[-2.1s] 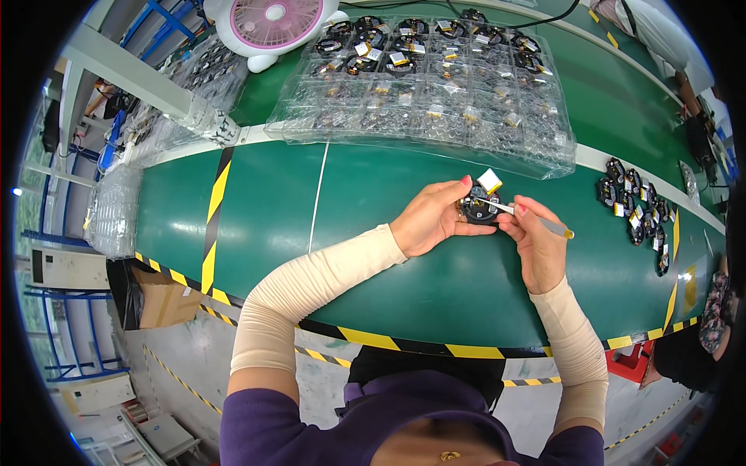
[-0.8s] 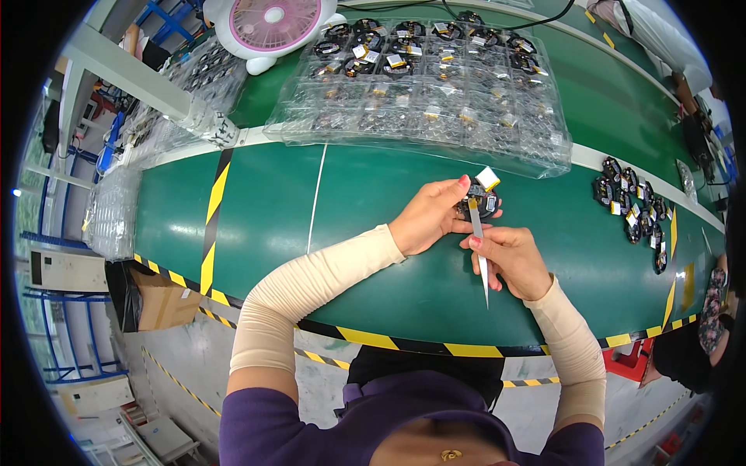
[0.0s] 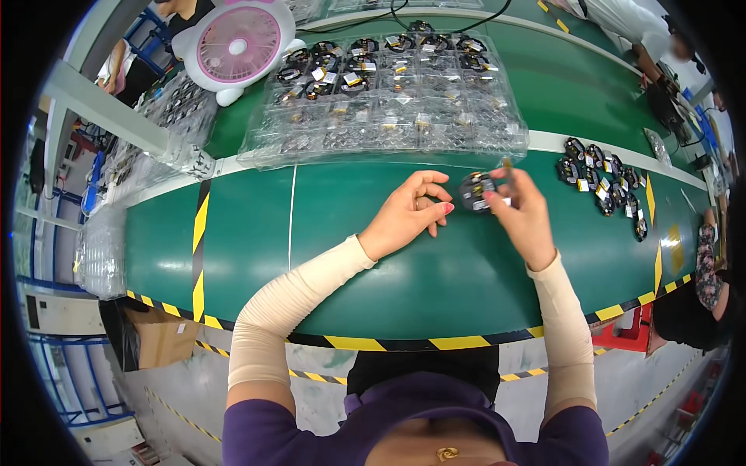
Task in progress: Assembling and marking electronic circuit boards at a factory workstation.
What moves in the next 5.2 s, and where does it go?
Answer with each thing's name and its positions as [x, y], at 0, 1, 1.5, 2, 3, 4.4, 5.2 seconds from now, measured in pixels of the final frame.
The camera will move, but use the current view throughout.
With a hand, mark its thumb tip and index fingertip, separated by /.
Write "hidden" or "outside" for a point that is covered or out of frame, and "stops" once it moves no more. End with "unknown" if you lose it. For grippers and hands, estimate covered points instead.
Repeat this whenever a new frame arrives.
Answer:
metal tweezers with yellow end: [511, 186] [522, 180] [506, 183] [472, 198] [465, 219] [484, 192] [479, 201]
round black circuit module with battery: [477, 192] [558, 196] stops
round black circuit module with battery: [353, 84] [356, 74] [340, 78] [341, 70] [439, 202] [443, 201] [437, 206]
left hand: [447, 205]/[447, 183] [363, 91]/[338, 89] [342, 90]/[328, 80] [337, 76]/[335, 73] [434, 191]/[450, 177] [439, 200]/[443, 174] [429, 195]/[426, 187]
right hand: [488, 195]/[494, 174] [523, 184]/[527, 174] [509, 187]/[513, 180] [475, 201]/[478, 191] [457, 220]/[457, 190] [466, 193]/[459, 183] [456, 207]/[449, 191]

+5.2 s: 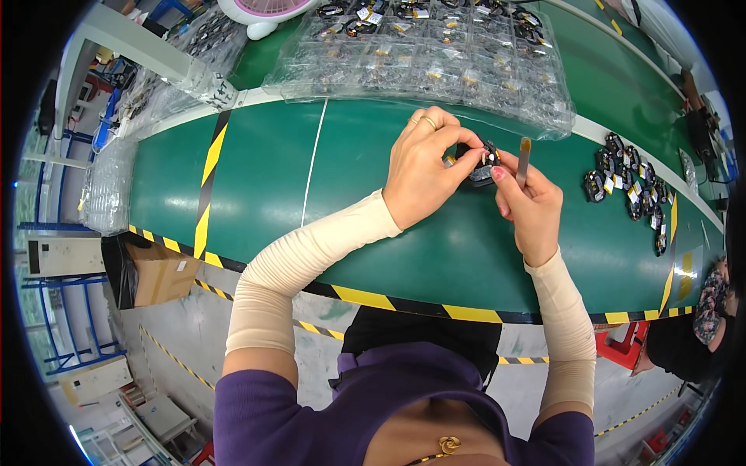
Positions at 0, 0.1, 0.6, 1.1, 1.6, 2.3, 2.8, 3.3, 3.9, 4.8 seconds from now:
metal tweezers with yellow end: [522, 169] [521, 170] [527, 169] [528, 172] [526, 175] [525, 186] [526, 189] [526, 180] [543, 181] [553, 188]
left hand: [471, 151]/[470, 143] [472, 153]/[470, 146] [471, 157]/[471, 152] [471, 159]/[469, 154] [471, 161]/[470, 156] [478, 168]/[469, 161] [478, 171]/[471, 163] [481, 164]/[487, 143] [470, 147]/[485, 134] [457, 116]/[500, 136]
right hand: [498, 169]/[492, 152] [496, 171]/[492, 152] [498, 172]/[493, 152] [499, 175]/[497, 153] [497, 179]/[494, 155] [500, 184]/[496, 159] [502, 185]/[496, 162] [503, 180]/[498, 155] [589, 183]/[544, 160] [590, 177]/[549, 168]

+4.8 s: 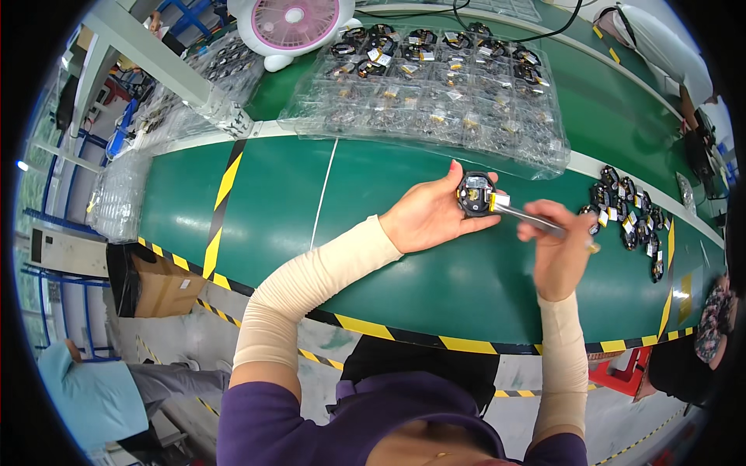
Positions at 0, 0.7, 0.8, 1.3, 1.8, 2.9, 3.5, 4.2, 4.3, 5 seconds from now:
metal tweezers with yellow end: [542, 224] [501, 244] [498, 230] [525, 221] [523, 231] [524, 219] [510, 226] [508, 230] [506, 227] [509, 224]
round black circuit module with battery: [476, 195] [479, 201] [478, 199] [478, 202] [481, 198] [478, 199] [452, 206] [445, 209] [447, 207] [448, 201]
left hand: [453, 158]/[494, 176] [454, 164]/[498, 186] [452, 160]/[498, 183] [456, 163]/[497, 186] [457, 160]/[498, 180] [458, 162]/[493, 182] [438, 176]/[467, 192] [429, 174]/[459, 200] [428, 171]/[459, 198] [430, 170]/[459, 186]
right hand: [578, 211]/[538, 205] [494, 241]/[493, 226] [494, 239]/[496, 222] [521, 216]/[513, 204] [514, 223]/[511, 209] [522, 212]/[511, 201] [493, 219]/[485, 209] [492, 226]/[486, 210] [492, 226]/[488, 208] [495, 220]/[490, 203]

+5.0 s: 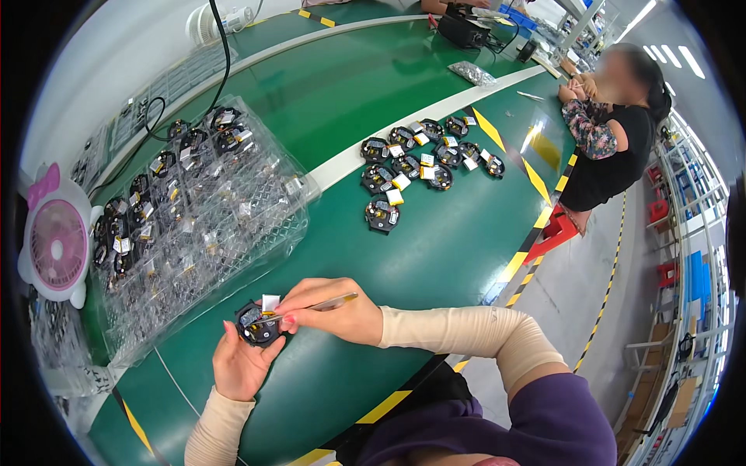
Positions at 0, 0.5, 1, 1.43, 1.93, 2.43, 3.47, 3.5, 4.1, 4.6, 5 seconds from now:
metal tweezers with yellow end: [309, 309] [313, 305] [307, 298] [310, 297] [309, 292] [312, 288] [320, 287] stops
round black circuit module with battery: [258, 324] [260, 321] [267, 313] [267, 311] [267, 308] [272, 308] [276, 314] stops
left hand: [221, 316]/[255, 301] [224, 317]/[256, 297] [228, 307]/[271, 289] unknown
right hand: [295, 319]/[278, 311] [293, 315]/[280, 310] [304, 297]/[292, 293] [304, 297]/[294, 292] [307, 291]/[293, 282] [307, 281]/[297, 273] stops

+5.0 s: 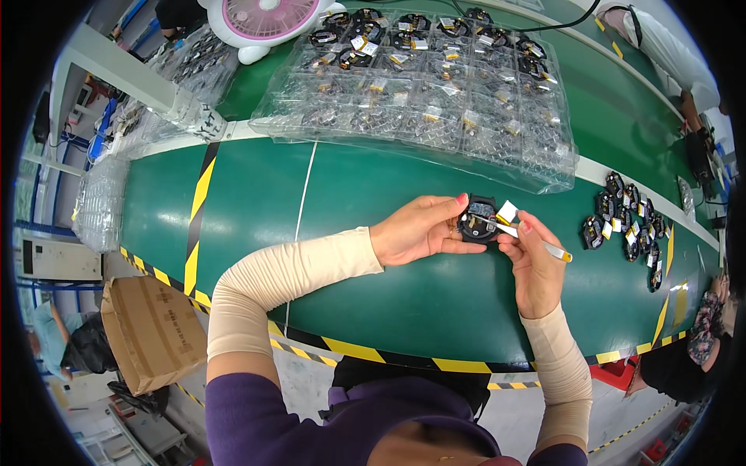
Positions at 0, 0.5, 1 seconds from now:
metal tweezers with yellow end: [522, 238] [534, 232] [472, 266]
right hand: [528, 224]/[517, 211] [536, 223]/[532, 211] [467, 264]/[456, 264]

